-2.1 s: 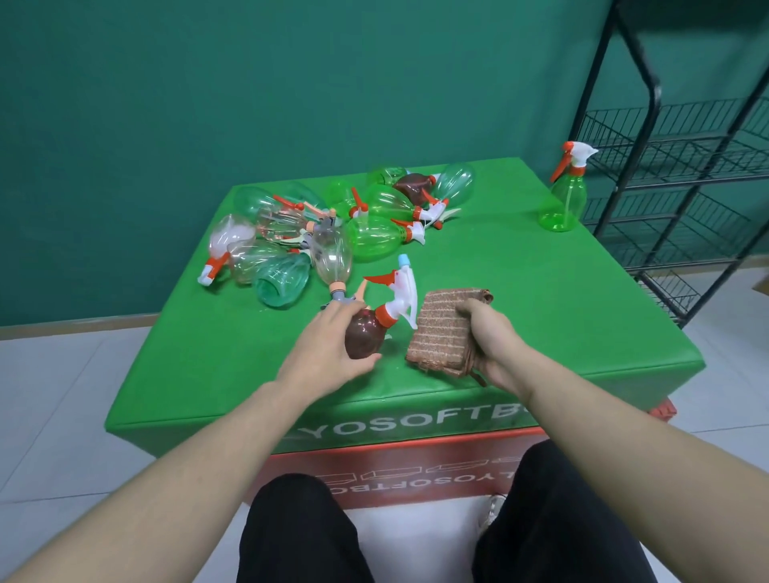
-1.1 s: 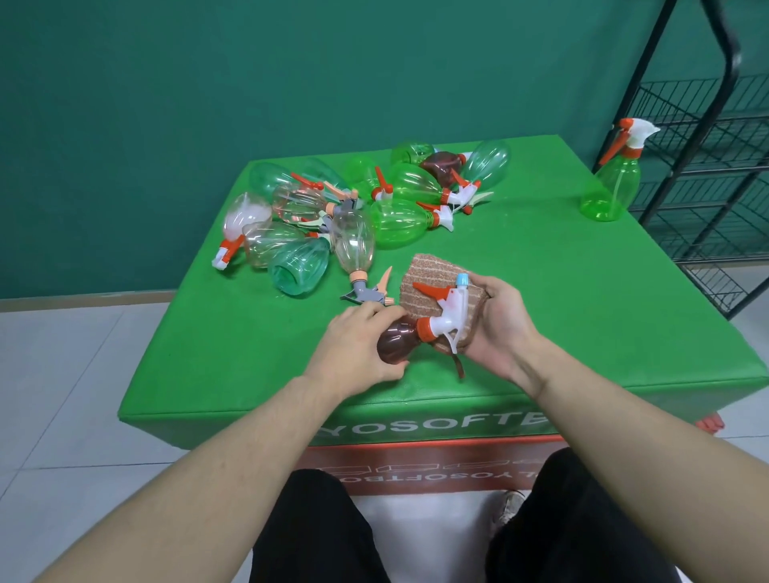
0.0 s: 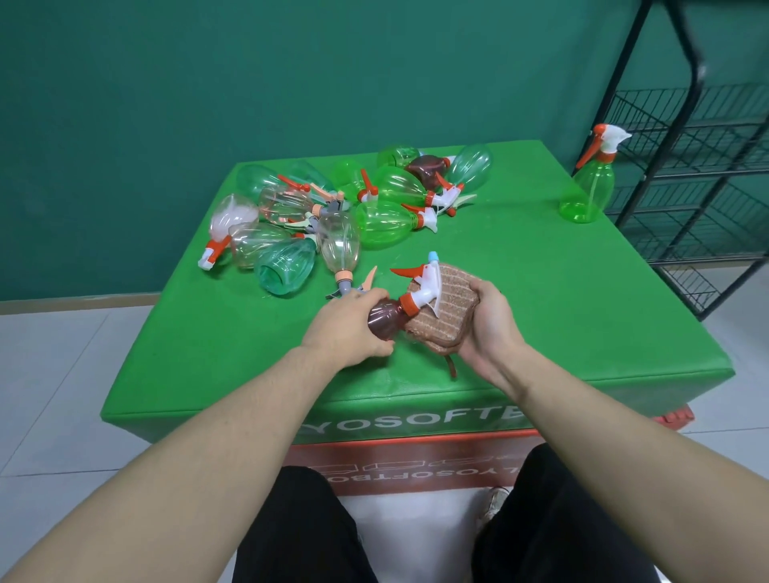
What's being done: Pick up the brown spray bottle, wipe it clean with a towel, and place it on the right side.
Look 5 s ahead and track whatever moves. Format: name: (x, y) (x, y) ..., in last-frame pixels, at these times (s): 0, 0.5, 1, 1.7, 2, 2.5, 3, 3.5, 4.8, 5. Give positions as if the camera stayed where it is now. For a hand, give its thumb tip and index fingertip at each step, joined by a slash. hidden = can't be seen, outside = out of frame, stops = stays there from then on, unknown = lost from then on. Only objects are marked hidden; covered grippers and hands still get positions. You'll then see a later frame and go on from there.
brown spray bottle: (389, 316) (382, 318) (380, 319) (387, 329) stops
brown striped towel: (446, 310) (454, 311) (431, 303) (451, 282) (429, 295) (424, 322) (411, 275) (407, 285) (403, 294) (395, 293)
left hand: (395, 346)/(388, 298) (396, 347)/(381, 292) (391, 348)/(374, 291) (392, 357)/(384, 301) stops
right hand: (465, 281)/(430, 278) (461, 291)/(446, 291) (427, 294)/(416, 311) (450, 269)/(430, 263) (445, 323)/(420, 282) (449, 354)/(418, 313) (408, 299)/(391, 268) (415, 304)/(393, 287) (407, 302)/(407, 291) (402, 301)/(406, 298)

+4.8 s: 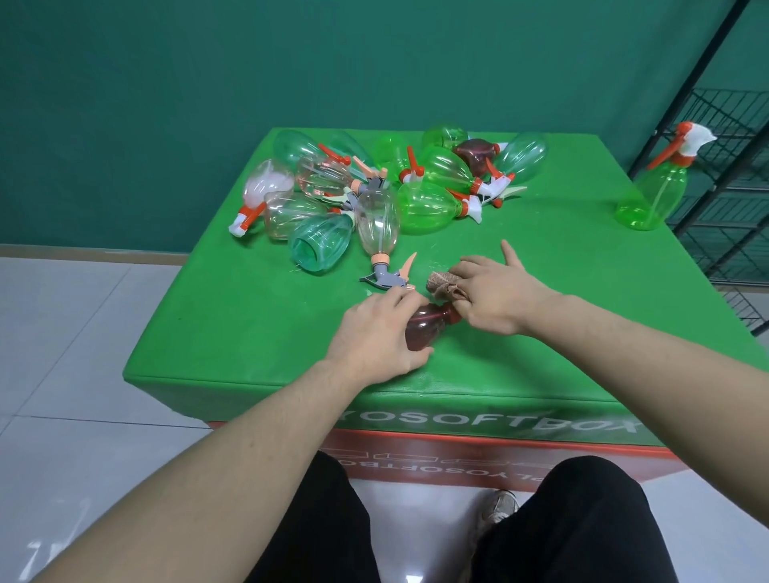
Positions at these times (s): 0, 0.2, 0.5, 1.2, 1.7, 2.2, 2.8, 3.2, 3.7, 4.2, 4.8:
brown spray bottle: (425, 325) (426, 323) (426, 324) (426, 325) (419, 311) (445, 304) (443, 296) (442, 312) (445, 317) (434, 314) (432, 280)
brown striped towel: (446, 286) (437, 284) (434, 283) (491, 253) (507, 304) (485, 309) (480, 313) (488, 298) (459, 274) (449, 284) (445, 326)
left hand: (436, 342)/(423, 295) (436, 340)/(424, 294) (436, 341)/(426, 294) (429, 353)/(424, 296) (430, 342)/(413, 270) (455, 338)/(427, 275) (458, 329)/(438, 266) (451, 305)/(430, 283) (450, 296)/(453, 274) (415, 284)/(452, 285) (426, 283)/(440, 297)
right hand: (451, 295)/(449, 283) (445, 294)/(447, 290) (439, 279)/(420, 270) (504, 231)/(490, 267) (526, 281)/(502, 300) (500, 283)/(482, 286) (494, 276)/(472, 310) (498, 279)/(476, 309) (456, 286)/(449, 254) (449, 295)/(433, 268) (423, 371)/(428, 311)

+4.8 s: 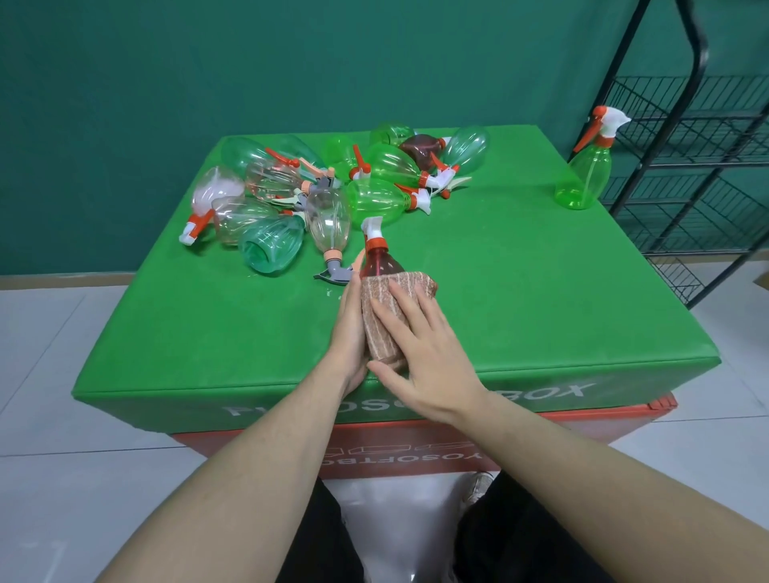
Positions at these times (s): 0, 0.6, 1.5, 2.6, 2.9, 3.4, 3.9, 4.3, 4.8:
brown spray bottle: (380, 269) (373, 316) (371, 313) (375, 315) (373, 320) (372, 321) (369, 306) (370, 317) (371, 314)
brown striped towel: (389, 310) (377, 280) (374, 262) (382, 278) (370, 265) (368, 271) (389, 287) (364, 271) (369, 273)
left hand: (371, 272)/(391, 286) (362, 281)/(382, 281) (362, 283)/(378, 276) (376, 283)/(385, 276) (377, 282)/(385, 278) (367, 285)/(382, 276) (358, 279)/(373, 280) (363, 283)/(376, 272) (363, 284)/(374, 272)
right hand: (370, 355)/(374, 298) (380, 279)/(375, 253) (377, 273)/(375, 246) (384, 296)/(379, 261) (374, 269)/(368, 243) (378, 287)/(371, 267) (379, 324)/(369, 287) (372, 272)/(363, 252) (378, 282)/(371, 258)

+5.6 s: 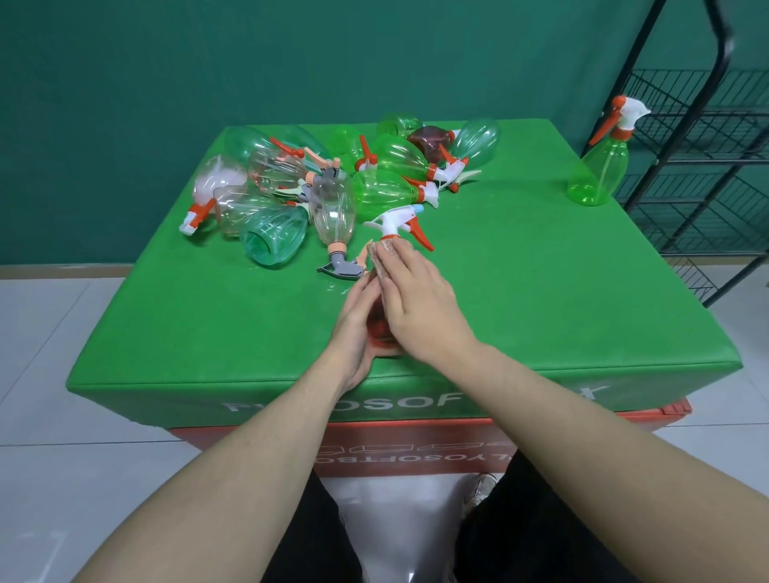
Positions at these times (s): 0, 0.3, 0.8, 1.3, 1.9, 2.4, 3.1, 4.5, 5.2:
brown spray bottle: (379, 315) (385, 304) (375, 302) (381, 312) (379, 308) (377, 293) (387, 301) (384, 300) (378, 294)
brown striped towel: (374, 258) (389, 265) (390, 285) (386, 273) (386, 272) (394, 298) (394, 260) (389, 260) (397, 292)
left hand: (381, 277)/(388, 267) (380, 283)/(386, 271) (364, 276)/(376, 274) (379, 275)/(388, 268) (371, 279)/(381, 271) (380, 279)/(379, 271) (385, 285)/(390, 273) (374, 280)/(384, 274) (368, 278)/(382, 277)
right hand: (385, 277)/(376, 248) (393, 252)/(388, 225) (390, 317)/(383, 277) (393, 274)/(385, 247) (390, 277)/(384, 253) (394, 323)/(389, 280) (394, 257)/(393, 230) (396, 257)/(390, 234) (396, 321)/(389, 282)

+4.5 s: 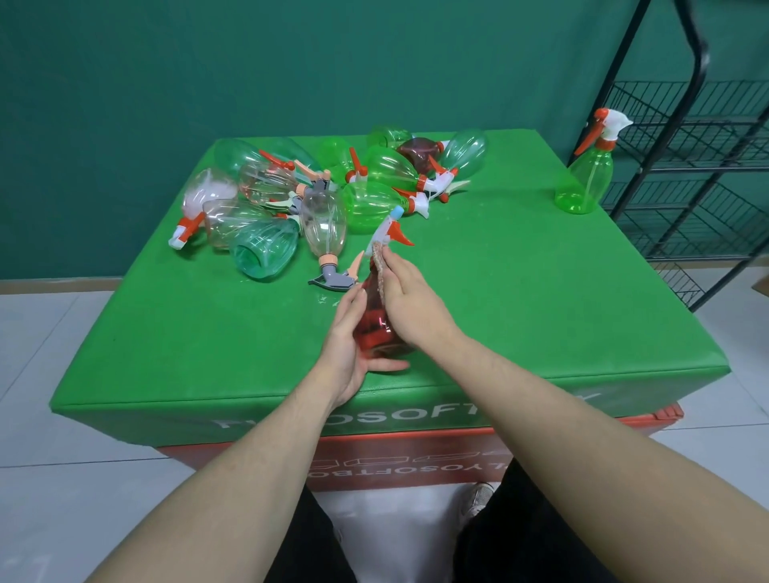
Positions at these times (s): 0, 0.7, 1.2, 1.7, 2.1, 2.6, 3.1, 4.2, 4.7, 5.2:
brown striped towel: (380, 272) (388, 304) (378, 280) (379, 289) (389, 309) (376, 276) (383, 297) (385, 278) (391, 308) (378, 293)
left hand: (365, 292)/(376, 286) (359, 291)/(373, 289) (382, 295)/(386, 282) (367, 294)/(383, 289) (365, 290)/(372, 290) (379, 293)/(382, 284) (376, 298)/(380, 287) (379, 295)/(387, 286) (363, 292)/(378, 286) (377, 291)/(382, 276)
right hand: (387, 269)/(381, 247) (387, 334)/(380, 295) (388, 292)/(379, 264) (386, 298)/(377, 270) (389, 340)/(380, 299) (384, 284)/(376, 255) (390, 301)/(384, 269) (389, 274)/(384, 246) (390, 337)/(385, 294) (386, 304)/(378, 269)

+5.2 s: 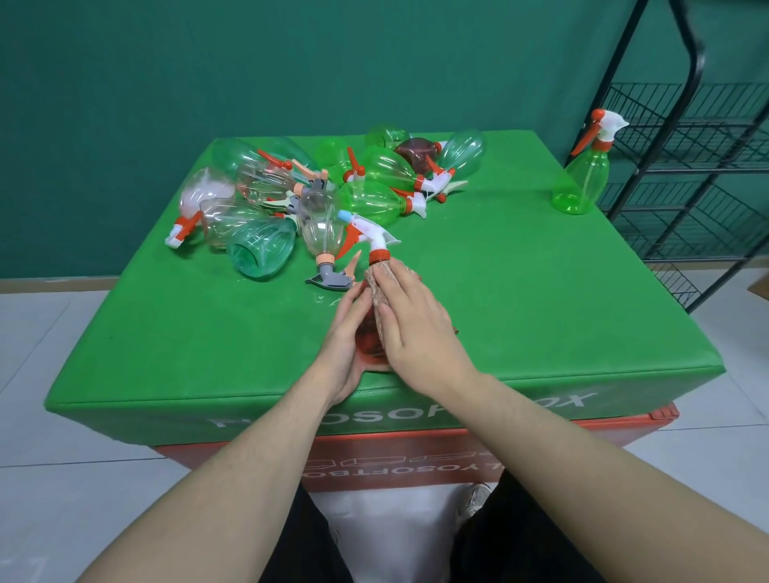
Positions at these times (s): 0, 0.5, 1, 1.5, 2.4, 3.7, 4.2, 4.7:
brown spray bottle: (370, 322) (370, 325) (364, 310) (365, 324) (364, 309) (369, 318) (369, 304) (420, 268)
brown striped towel: (375, 292) (372, 274) (382, 300) (370, 283) (380, 307) (376, 300) (395, 317) (457, 288)
left hand: (374, 290)/(379, 275) (369, 297)/(377, 281) (358, 284)/(366, 286) (364, 285)/(379, 275) (352, 290)/(367, 289) (357, 296)/(376, 294) (388, 293)/(378, 278) (441, 266)/(416, 243)
right hand: (383, 303)/(375, 268) (377, 280)/(374, 251) (379, 334)/(370, 293) (375, 303)/(365, 270) (384, 339)/(372, 297) (383, 306)/(374, 276) (399, 321)/(393, 279) (458, 275)/(426, 269)

